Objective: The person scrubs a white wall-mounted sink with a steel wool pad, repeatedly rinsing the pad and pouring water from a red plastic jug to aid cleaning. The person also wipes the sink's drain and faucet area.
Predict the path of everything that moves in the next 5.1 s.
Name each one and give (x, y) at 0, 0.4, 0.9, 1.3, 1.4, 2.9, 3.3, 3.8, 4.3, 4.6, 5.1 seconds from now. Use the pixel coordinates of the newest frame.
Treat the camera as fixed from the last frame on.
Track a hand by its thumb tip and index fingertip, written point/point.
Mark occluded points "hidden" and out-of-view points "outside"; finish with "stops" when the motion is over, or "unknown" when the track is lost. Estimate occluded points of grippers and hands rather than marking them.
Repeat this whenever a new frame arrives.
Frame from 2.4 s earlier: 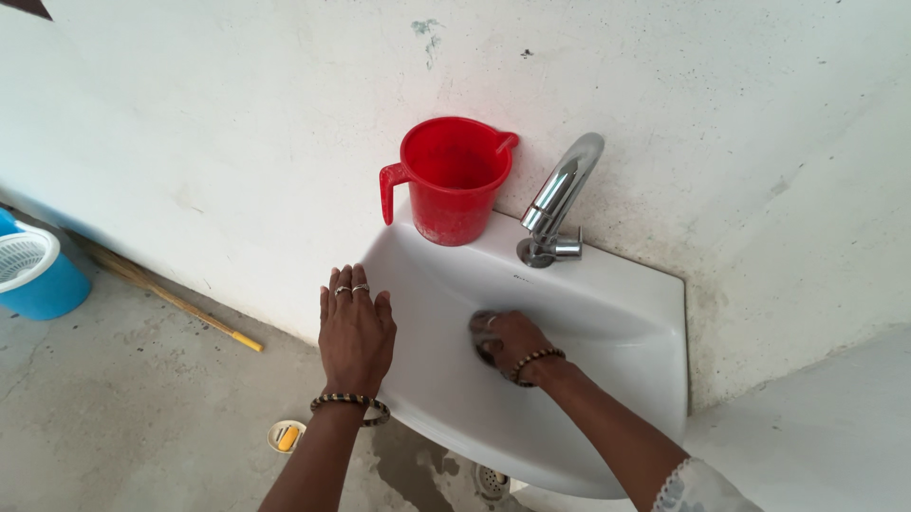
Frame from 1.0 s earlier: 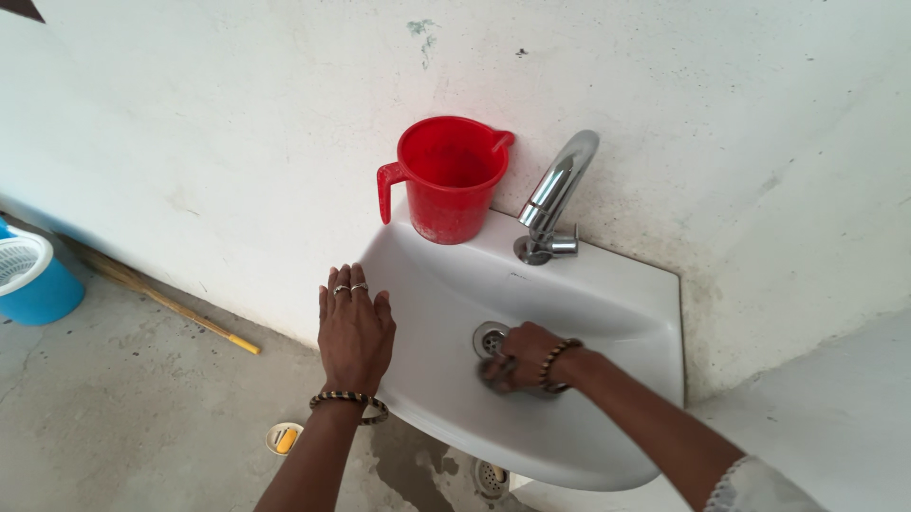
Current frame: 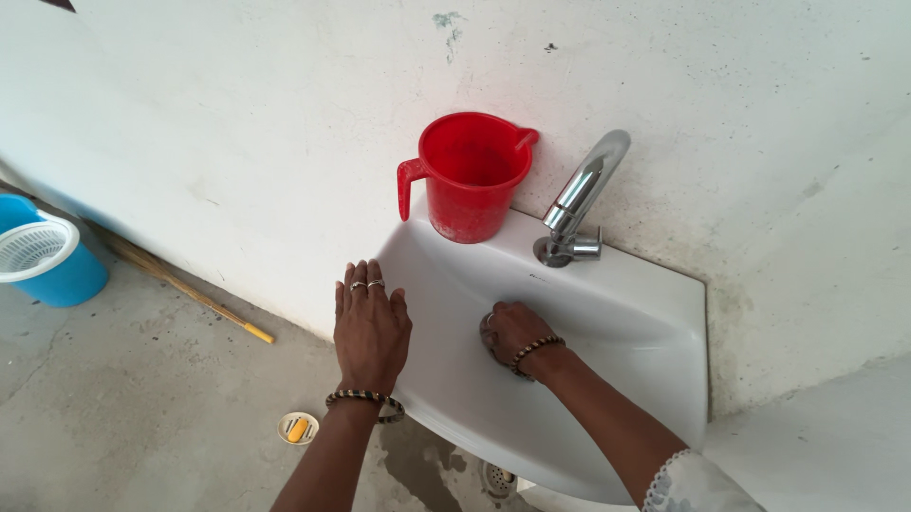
grey scrubbing pad: (490, 334) (539, 360) (496, 346) (485, 337) (498, 351) (538, 364) (540, 341) (537, 345) (532, 372) (546, 338) (502, 336)
right hand: (496, 334)/(496, 338) (548, 371)/(543, 370) (506, 354)/(505, 356) (493, 345)/(488, 344) (511, 362)/(507, 362) (555, 375)/(554, 362) (559, 360)/(553, 357) (550, 359)/(551, 352) (547, 381)/(542, 379) (564, 358)/(556, 353) (511, 328)/(507, 329)

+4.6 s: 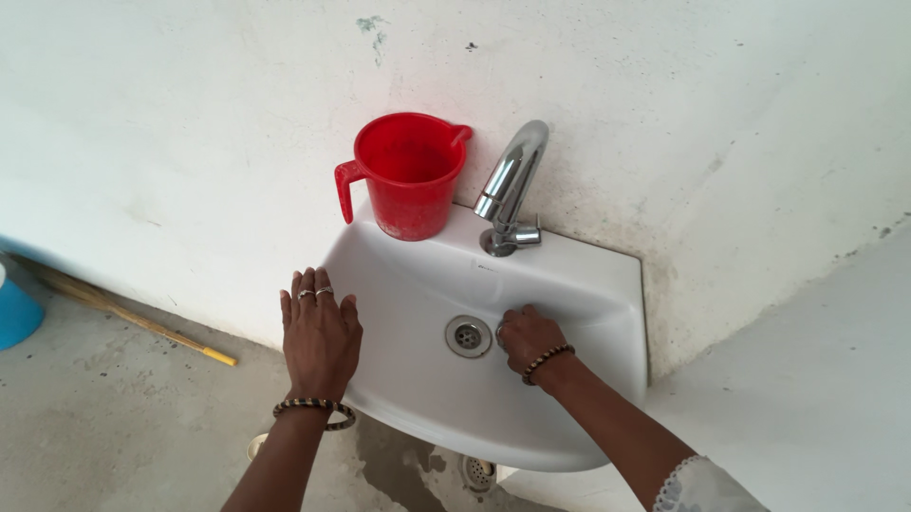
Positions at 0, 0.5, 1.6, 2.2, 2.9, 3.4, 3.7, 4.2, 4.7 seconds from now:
grey scrubbing pad: (503, 333) (460, 334) (377, 284) (422, 344) (399, 377) (386, 341) (398, 353) (382, 348) (466, 405)
left hand: (345, 298)/(318, 271) (350, 297)/(322, 271) (338, 296)/(321, 276) (330, 299)/(326, 296) (323, 296)/(329, 297) (328, 296)/(328, 298) stops
right hand: (521, 350)/(513, 346) (469, 326)/(465, 327) (383, 299)/(375, 270) (425, 345)/(410, 320) (404, 391)/(378, 371) (376, 335)/(366, 333) (400, 346)/(381, 351) (366, 334)/(360, 324) (455, 408)/(449, 394)

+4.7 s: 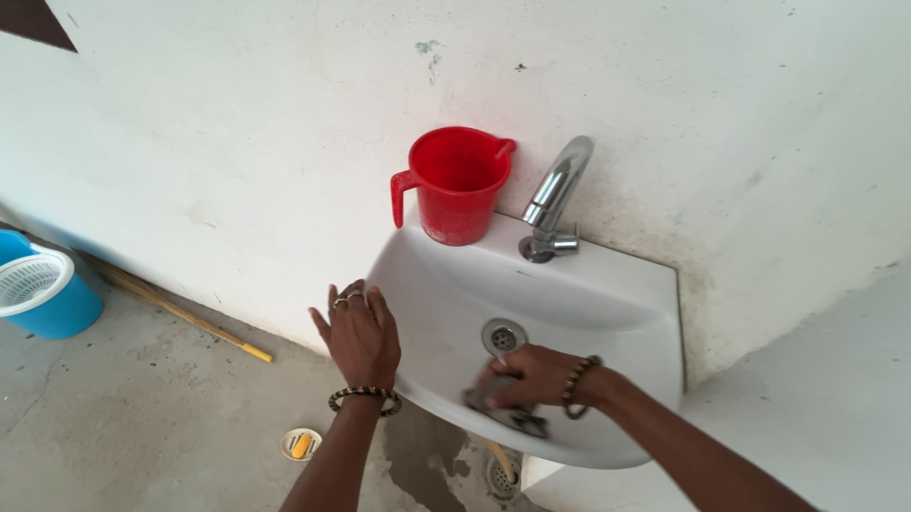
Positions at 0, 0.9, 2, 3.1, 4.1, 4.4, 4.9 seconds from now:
grey scrubbing pad: (501, 402) (528, 416) (550, 334) (521, 344) (494, 372) (521, 337) (468, 337)
left hand: (372, 291)/(365, 290) (395, 334)/(366, 303) (417, 330)/(405, 293) (432, 322)/(390, 283) (433, 325)/(397, 290) (434, 319)/(394, 288) (431, 315)/(401, 287)
right hand: (492, 405)/(483, 391) (523, 422)/(501, 413) (574, 349)/(562, 348) (537, 360)/(524, 355) (508, 383)/(493, 372) (531, 348)/(521, 341) (480, 344)/(466, 341)

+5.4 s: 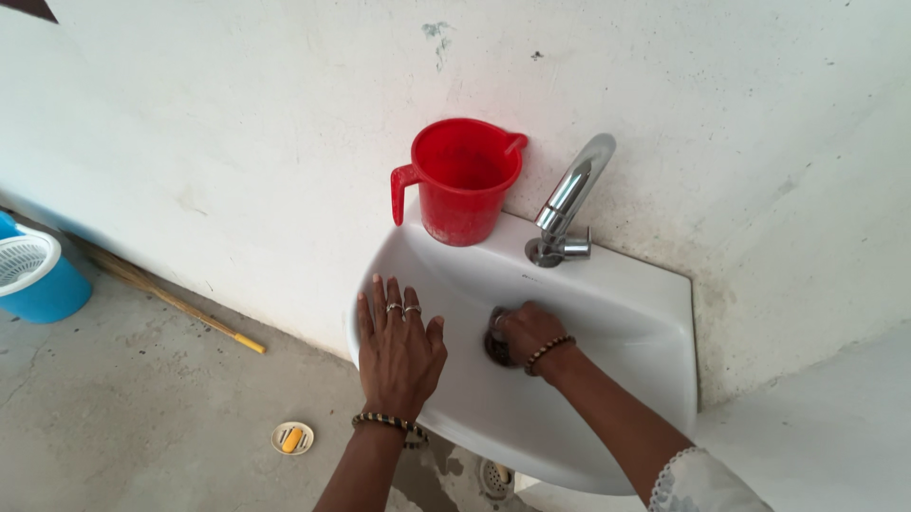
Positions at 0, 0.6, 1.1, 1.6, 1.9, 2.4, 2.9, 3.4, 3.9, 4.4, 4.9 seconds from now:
grey scrubbing pad: (498, 336) (510, 387) (530, 340) (455, 372) (478, 374) (391, 315) (418, 324) (495, 423) (437, 375) (429, 397) (391, 374)
left hand: (436, 319)/(405, 290) (434, 317)/(404, 292) (432, 317)/(402, 292) (418, 312)/(394, 283) (393, 312)/(350, 289) (361, 311)/(361, 310) (353, 310)/(364, 316) (351, 310)/(351, 311) (356, 304)/(330, 311) (437, 373)/(427, 357) (398, 346)/(396, 336)
right hand: (517, 337)/(502, 332) (512, 387)/(502, 380) (540, 346)/(532, 343) (457, 386)/(445, 358) (487, 390)/(458, 358) (391, 335)/(382, 306) (417, 331)/(410, 303) (502, 437)/(476, 417) (442, 382)/(433, 343) (474, 351)/(452, 347) (540, 354)/(521, 351)

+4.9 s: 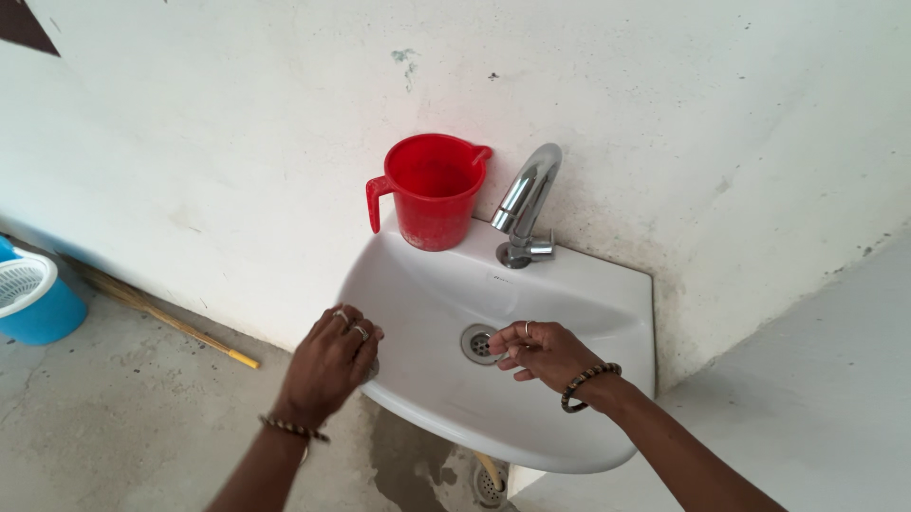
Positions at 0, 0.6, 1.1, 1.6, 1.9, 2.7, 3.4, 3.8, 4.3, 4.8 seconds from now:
grey scrubbing pad: (370, 368) hidden hidden (378, 381) (386, 333) (409, 303) (444, 335) (432, 326) (426, 348) (417, 375)
left hand: (376, 342)/(375, 334) (612, 419)/(590, 420) (551, 430)/(527, 421) (398, 355)/(380, 361) (383, 310)/(386, 299) (362, 267)/(367, 292) (362, 264)/(357, 264) (370, 274)/(354, 262) (368, 287)/(352, 267) (375, 284)/(345, 261)
right hand: (511, 347)/(495, 346) (578, 350)/(558, 348) (610, 367)/(591, 364) (533, 343)/(517, 343) (447, 341)/(451, 322) (410, 304)/(409, 270) (441, 334)/(442, 315) (436, 338)/(429, 314) (568, 381)/(572, 369) (425, 379)/(406, 362)

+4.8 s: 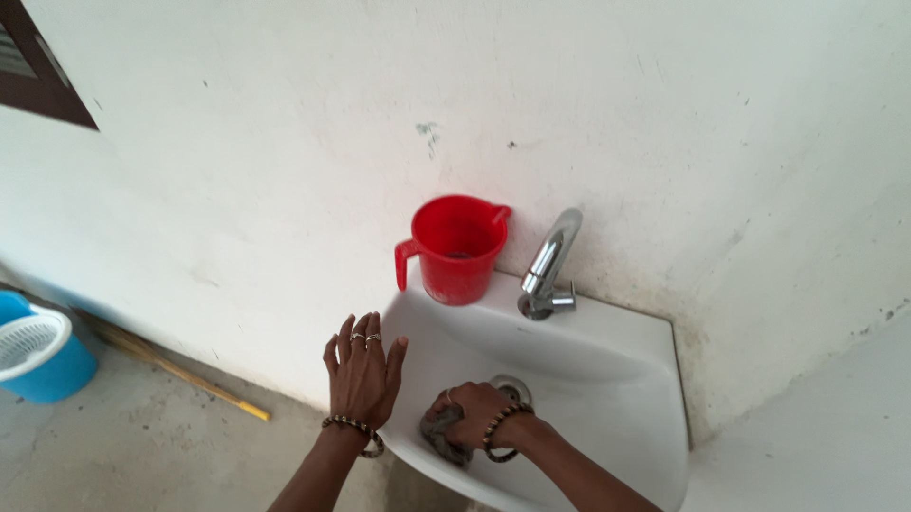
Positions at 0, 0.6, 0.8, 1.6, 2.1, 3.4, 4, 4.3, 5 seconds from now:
grey scrubbing pad: (444, 431) (494, 215) (457, 235) (446, 266) (440, 283) (477, 286) (469, 282) (486, 283) (551, 339)
red plastic jug: (457, 249) (457, 249) (441, 262) (446, 304) (343, 260) (387, 228) (390, 229) (414, 237) (460, 251)
left hand: (400, 339)/(369, 315) (428, 258)/(408, 263) (416, 272)/(408, 291) (415, 283)/(390, 304) (305, 242)/(299, 270) (352, 217)/(348, 251) (354, 219)/(348, 251) (378, 224)/(369, 257) (423, 220)/(419, 255)
right hand: (452, 435)/(432, 417) (502, 230)/(486, 200) (465, 245)/(452, 222) (434, 325)/(443, 327) (446, 304)/(444, 300) (491, 303)/(484, 296) (482, 301)/(478, 292) (494, 307)/(483, 290) (576, 354)/(553, 344)

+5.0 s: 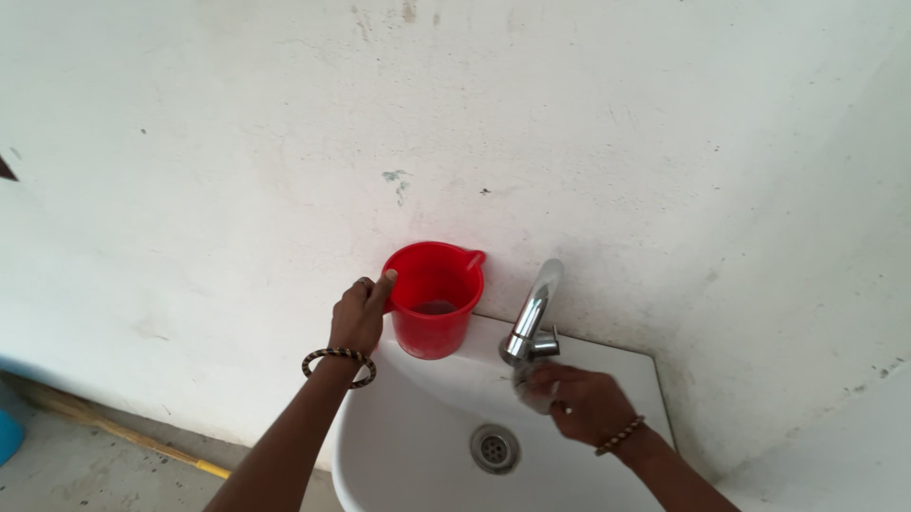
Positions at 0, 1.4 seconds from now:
grey scrubbing pad: (532, 384) (618, 366)
left hand: (389, 269)/(387, 304) (442, 342)/(352, 278)
right hand: (559, 398)/(535, 389) (630, 391)/(624, 362)

